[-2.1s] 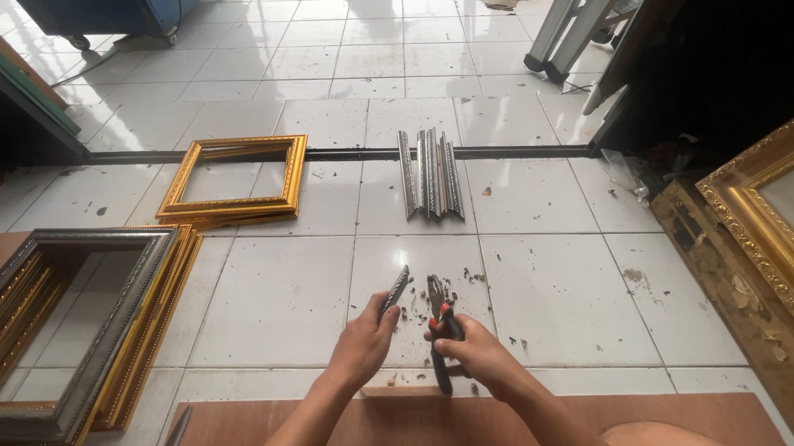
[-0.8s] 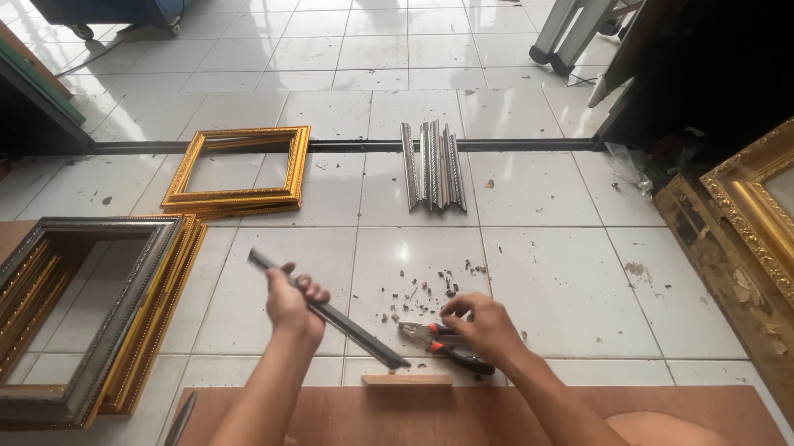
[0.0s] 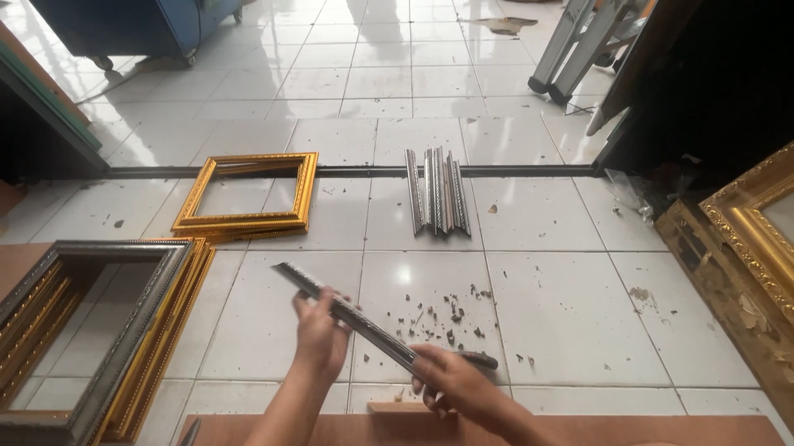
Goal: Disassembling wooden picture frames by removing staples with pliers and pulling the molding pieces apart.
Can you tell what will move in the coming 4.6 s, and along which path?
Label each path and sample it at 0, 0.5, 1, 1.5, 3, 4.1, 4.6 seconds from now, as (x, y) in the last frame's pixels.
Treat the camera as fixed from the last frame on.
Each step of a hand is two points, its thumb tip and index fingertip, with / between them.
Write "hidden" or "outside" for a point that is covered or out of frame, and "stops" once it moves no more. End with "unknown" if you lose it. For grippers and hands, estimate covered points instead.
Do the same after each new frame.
silver molding strip: (354, 318) (465, 282) (466, 179) (457, 188) hidden hidden hidden
left hand: (325, 290)/(318, 283) (340, 287)/(340, 328) (303, 292)/(338, 295) (316, 294)/(331, 326) (189, 265)/(254, 236) (232, 263)/(257, 242) (271, 262)/(291, 259)
right hand: (414, 363)/(406, 348) (465, 324)/(450, 338) (466, 222)/(471, 237) (446, 222)/(435, 234) (381, 341)/(383, 333) (300, 207)/(306, 215) (319, 217)/(317, 222)

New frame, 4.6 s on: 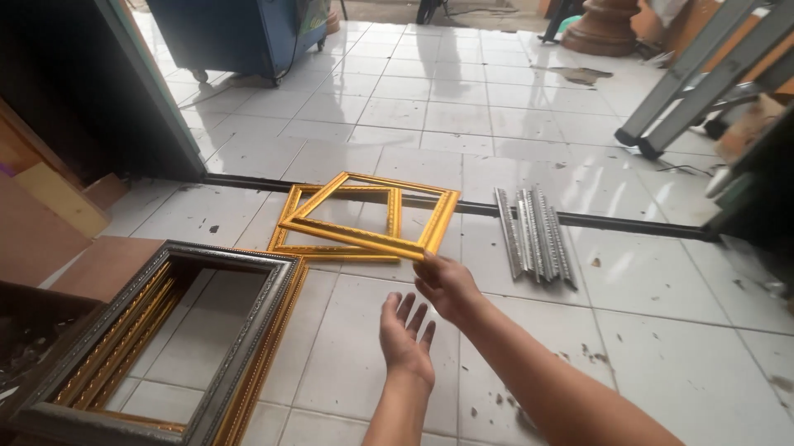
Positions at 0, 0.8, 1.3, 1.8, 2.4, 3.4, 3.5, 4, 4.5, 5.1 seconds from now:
black and orange pliers: outside outside outside outside outside outside outside outside (649, 436) (649, 436)
small wooden block: outside outside outside outside outside outside outside outside outside (544, 427)
small gold picture frame: (373, 217) (468, 329) (495, 329) (549, 335) (549, 334) (559, 323) (546, 323) (479, 320) (469, 321) (466, 347)
left hand: (392, 297)/(402, 293) (502, 382)/(509, 373) (529, 381)/(542, 379) (528, 369)/(534, 360) (482, 373)/(522, 394) (490, 366)/(546, 386) (482, 366)/(533, 382) (435, 364)/(479, 378) (431, 368)/(476, 377) (439, 386)/(481, 387)
right hand: (426, 251)/(420, 255) outside/(583, 411) (580, 426)/(565, 414) (602, 364)/(608, 381) (623, 364)/(611, 400) (601, 369)/(611, 396) (601, 359)/(590, 384) outside outside (547, 413)/(546, 407)

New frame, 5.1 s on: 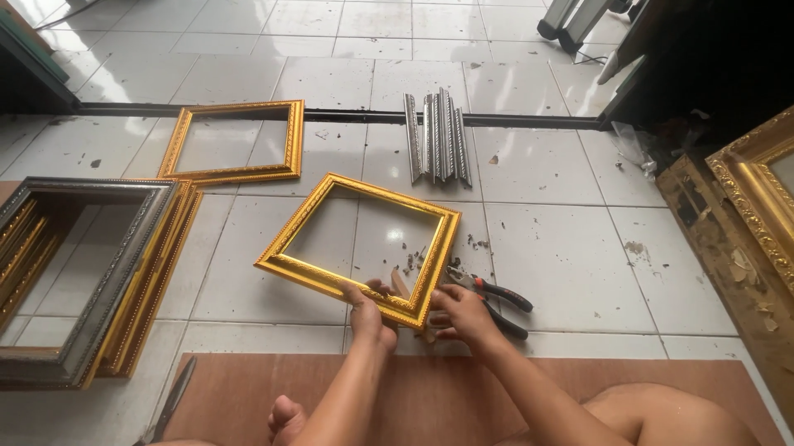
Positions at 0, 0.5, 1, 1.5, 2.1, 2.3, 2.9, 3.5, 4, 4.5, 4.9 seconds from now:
small gold picture frame: (362, 248) (366, 247) (365, 246) (367, 245) (381, 225) (383, 238) (378, 239) (367, 218) (356, 210) (374, 209) (376, 209)
left hand: (338, 285)/(380, 281) (351, 279)/(335, 307) (399, 277)/(383, 300) (393, 273)/(381, 307) (350, 259)/(313, 259) (360, 272)/(359, 288) (383, 269)/(378, 272) (335, 257)/(361, 263) (335, 257)/(370, 272) (361, 253)/(380, 266) (357, 246)/(367, 247)
right hand: (427, 292)/(437, 290) (435, 291)/(448, 282) (398, 279)/(412, 290) (408, 279)/(426, 292) (399, 271)/(416, 289) (397, 282)/(413, 304) (440, 248)/(448, 229) (423, 243)/(411, 242) (424, 227)/(417, 230) (427, 221)/(433, 236) (431, 215)/(425, 230)

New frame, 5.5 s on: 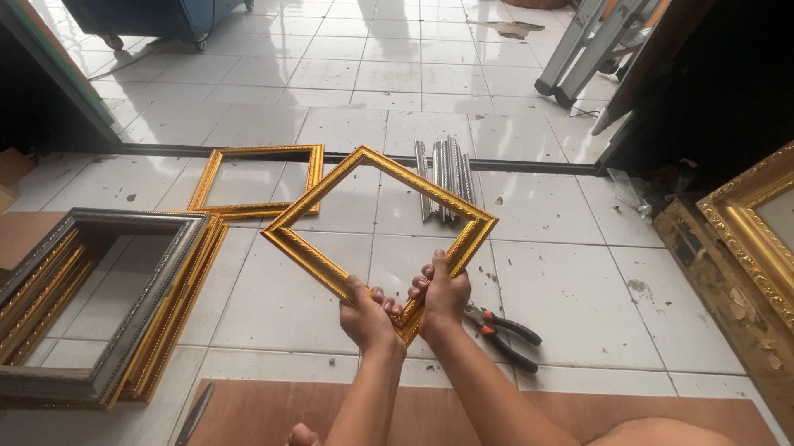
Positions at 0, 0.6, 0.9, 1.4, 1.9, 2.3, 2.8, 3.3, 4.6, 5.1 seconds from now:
small wooden block: (441, 333) (441, 333) (441, 333) (441, 333) (441, 333) (441, 333) (441, 333) (441, 333) (434, 320) (442, 315)
small gold picture frame: (381, 237) (386, 241) (383, 238) (393, 239) (381, 266) (386, 258) (387, 251) (368, 251) (283, 275) (283, 275)
long gold molding strip: hidden hidden hidden hidden hidden hidden hidden (441, 198) (391, 239) (385, 314)
short gold molding strip: hidden hidden hidden hidden hidden hidden hidden (441, 297) (398, 292) (424, 255)
left hand: (350, 273)/(365, 288) (362, 282)/(382, 286) (351, 274)/(376, 288) (371, 275)/(384, 306) (320, 313)/(349, 317) (316, 317)/(351, 323) (366, 264)/(372, 300) (365, 275)/(386, 288) (399, 310)/(383, 291) (371, 335)/(376, 307)
right hand: (439, 248)/(437, 261) (430, 265)/(425, 277) (432, 256)/(415, 276) (429, 267)/(418, 288) (467, 264)/(451, 282) (471, 248)/(459, 272) (416, 269)/(423, 285) (425, 274)/(409, 279) (437, 360)/(442, 332) (448, 342)/(453, 336)

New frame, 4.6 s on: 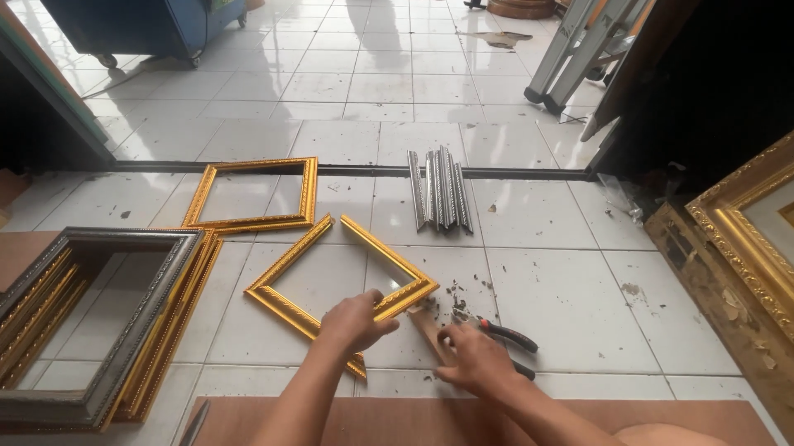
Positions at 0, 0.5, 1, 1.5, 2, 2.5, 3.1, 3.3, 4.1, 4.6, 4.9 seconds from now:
small wooden block: (431, 334) (437, 329) (425, 324) stops
long gold molding strip: (387, 251) (382, 327) (359, 330) (361, 338) (359, 344) (361, 345) (358, 342) (360, 337) (391, 331) (344, 305) (419, 346)
short gold molding strip: (395, 305) (420, 266) (415, 272) (424, 282) (419, 283) (419, 281) (419, 277) (417, 281) (429, 261) (440, 264) (476, 259)
left hand: (396, 323)/(380, 304) (369, 349)/(373, 320) (339, 340)/(360, 323) (341, 352)/(358, 335) (403, 355)/(380, 339) (407, 347)/(384, 345) (425, 348)/(388, 345) (421, 351)/(386, 338) (447, 330)/(413, 332) (287, 247)/(334, 271) (468, 301)/(448, 312)
right hand: (436, 373)/(440, 343) (447, 353)/(451, 347) (438, 350)/(449, 351) (454, 313)/(455, 311) (404, 312)/(420, 307) (405, 285)/(424, 290) (407, 276)/(413, 289) (409, 272)/(406, 295) (426, 240)/(421, 260) (451, 246)/(428, 264) (465, 244)/(468, 268)

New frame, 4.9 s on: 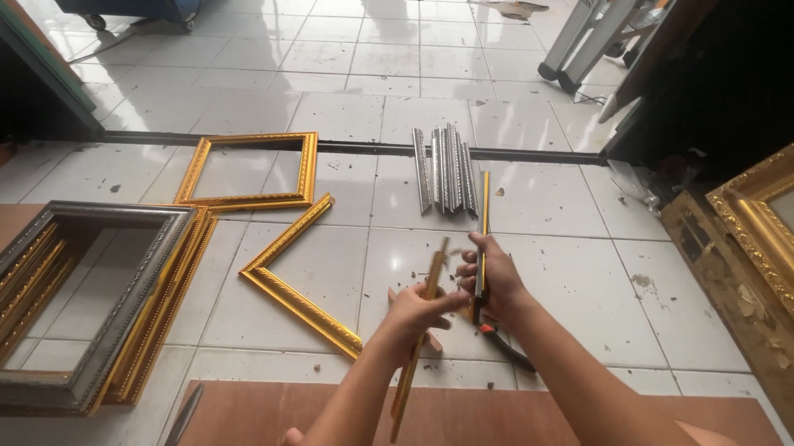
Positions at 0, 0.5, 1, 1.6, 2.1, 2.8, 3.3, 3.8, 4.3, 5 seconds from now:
long gold molding strip: (418, 337) (357, 306) (384, 316) (419, 330) (408, 339) (405, 339) (405, 335) (395, 327) (407, 337) (414, 345)
short gold molding strip: (481, 248) (477, 274) (430, 298) (434, 313) stops
left hand: (472, 292)/(450, 303) (386, 273)/(363, 257) (398, 284)/(384, 276) (451, 286)/(430, 287) (416, 265)/(436, 293) (399, 264)/(438, 286) (435, 275)/(435, 298) (420, 261)/(417, 277) (416, 263)/(435, 295) (438, 276)/(450, 308)
right hand: (470, 231)/(472, 257) (478, 254)/(484, 276) (438, 327)/(438, 292) (450, 271)/(450, 273) (443, 275)/(446, 284) (470, 276)/(460, 265) (441, 275)/(446, 277) (461, 274)/(456, 274) (444, 266)/(441, 277) (447, 260)/(448, 271)

